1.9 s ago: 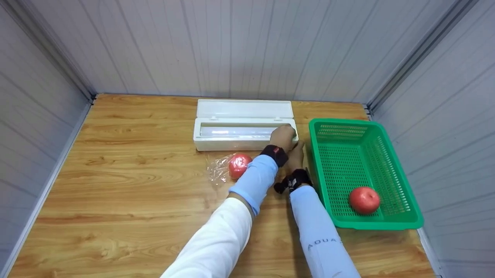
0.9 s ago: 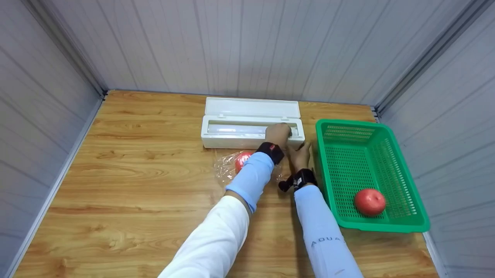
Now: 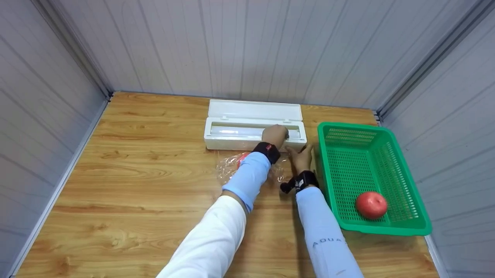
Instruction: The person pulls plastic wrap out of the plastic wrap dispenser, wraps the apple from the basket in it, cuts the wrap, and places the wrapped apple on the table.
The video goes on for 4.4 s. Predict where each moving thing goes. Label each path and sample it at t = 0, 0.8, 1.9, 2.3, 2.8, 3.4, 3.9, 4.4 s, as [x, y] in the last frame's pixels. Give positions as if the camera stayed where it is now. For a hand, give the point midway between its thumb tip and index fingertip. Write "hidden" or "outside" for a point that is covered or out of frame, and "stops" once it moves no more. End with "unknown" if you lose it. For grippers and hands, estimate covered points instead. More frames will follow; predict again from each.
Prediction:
left hand: [285, 136] [273, 136] [261, 136] [257, 136] [254, 135] [242, 135] [233, 134] [228, 135]

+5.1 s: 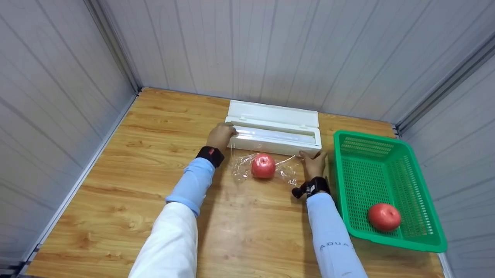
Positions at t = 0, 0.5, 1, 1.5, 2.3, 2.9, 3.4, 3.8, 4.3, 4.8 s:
red apple: [263, 166] [263, 166] [263, 166] [263, 166] [263, 166] [266, 166] [267, 168] [267, 175] [268, 189] [266, 193]
clear plastic wrap sheet: [265, 167] [265, 167] [265, 167] [265, 167] [265, 167] [269, 166] [269, 165] [270, 171] [271, 180] [270, 190]
left hand: [235, 133] [233, 132] [226, 134] [225, 133] [230, 132] [261, 158] [263, 162] [263, 171] [264, 181] [262, 179]
right hand: [307, 149] [306, 149] [307, 149] [309, 149] [310, 152] [272, 159] [264, 167] [265, 176] [266, 186] [266, 185]

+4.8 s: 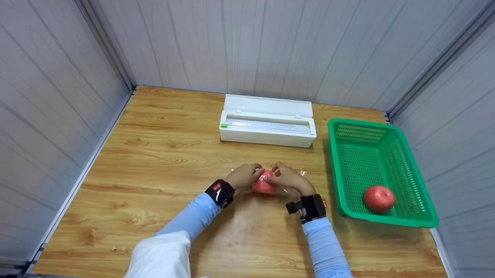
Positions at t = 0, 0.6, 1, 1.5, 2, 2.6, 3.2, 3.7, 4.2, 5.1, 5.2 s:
red apple: [265, 182] [265, 180] [265, 177] [266, 173] [264, 176] [276, 174] [280, 179] [277, 184] stops
left hand: [261, 169] [261, 167] [262, 166] [262, 162] [245, 148] [236, 150] [257, 160] stops
right hand: [265, 175] [265, 167] [269, 162] [263, 170] [260, 173] [272, 169] [277, 175] [274, 179] [270, 181] [274, 183] [275, 182]

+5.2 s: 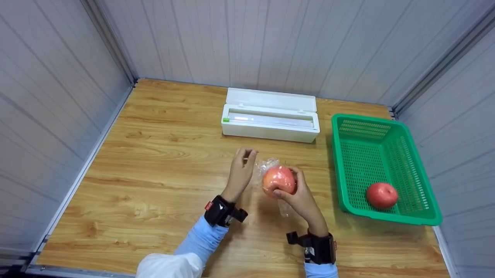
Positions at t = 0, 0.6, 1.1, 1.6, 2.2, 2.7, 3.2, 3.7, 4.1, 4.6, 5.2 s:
red apple: [278, 181] [276, 179] [273, 179] [256, 168] [251, 169] [250, 172] [247, 173] [250, 172] [250, 173] [253, 176] [249, 173]
clear plastic wrap sheet: [275, 178] [277, 180] [275, 182] [268, 173] [266, 171] [268, 173] [267, 174] [264, 173] [265, 173] [270, 176] [268, 172]
left hand: [258, 152] [276, 168] [272, 168] [250, 156] [243, 156] [238, 159] [235, 160] [239, 160] stops
right hand: [277, 177] [273, 177] [271, 176] [291, 171] [285, 178] [298, 173] [301, 168] [287, 170] [289, 170] [300, 166] [302, 165]

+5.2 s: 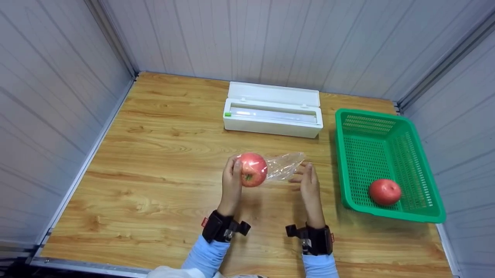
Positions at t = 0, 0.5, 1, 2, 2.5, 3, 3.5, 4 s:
red apple: [251, 169] [254, 173] [257, 174] [262, 177] [258, 175] [268, 176] [298, 178] [329, 177]
clear plastic wrap sheet: [270, 168] [272, 172] [270, 174] [267, 175] [267, 171] [268, 176] [298, 178] [330, 177]
left hand: [241, 158] [246, 160] [246, 161] [249, 162] [246, 161] [256, 162] [289, 161] [320, 166]
right hand: [304, 161] [297, 159] [294, 162] [280, 161] [301, 159] [275, 169] [297, 172] [332, 173]

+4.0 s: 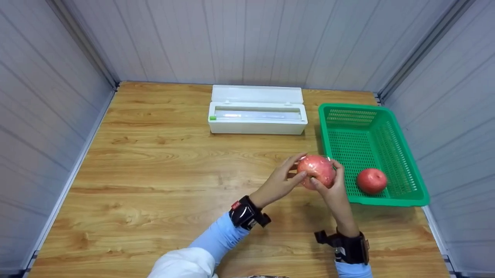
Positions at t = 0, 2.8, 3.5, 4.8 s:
red apple: [316, 171] [361, 181] [351, 184] [351, 184]
clear plastic wrap sheet: [316, 171] [361, 181] [351, 183] [351, 183]
left hand: [306, 161] [353, 182] [339, 157] [231, 113]

